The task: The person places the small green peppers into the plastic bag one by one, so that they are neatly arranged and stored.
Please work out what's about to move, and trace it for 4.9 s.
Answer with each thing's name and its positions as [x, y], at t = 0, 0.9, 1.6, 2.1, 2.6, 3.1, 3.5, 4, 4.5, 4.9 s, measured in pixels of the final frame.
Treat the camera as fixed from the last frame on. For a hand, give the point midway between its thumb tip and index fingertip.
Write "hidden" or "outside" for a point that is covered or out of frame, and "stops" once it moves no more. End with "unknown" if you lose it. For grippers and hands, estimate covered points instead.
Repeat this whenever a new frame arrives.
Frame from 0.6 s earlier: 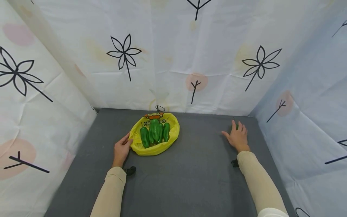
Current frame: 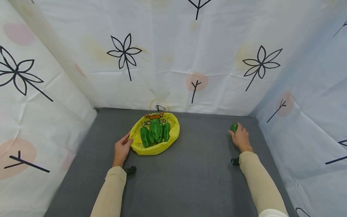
small green pepper: [234, 131] [224, 132] [213, 126] [207, 124] [199, 124] [194, 122] [186, 124] [178, 122] [172, 123] [168, 125]
right hand: [235, 127] [229, 127] [216, 121] [210, 118] [201, 118] [196, 117] [188, 118] [179, 117] [173, 117] [168, 118]

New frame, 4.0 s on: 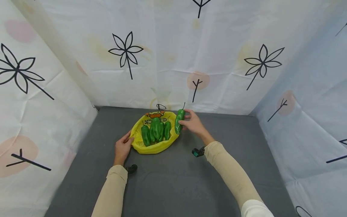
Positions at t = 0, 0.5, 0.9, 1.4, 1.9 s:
small green pepper: [179, 121] [174, 122] [169, 124] [165, 127] [165, 129]
right hand: [180, 116] [174, 116] [169, 117] [166, 120] [165, 121]

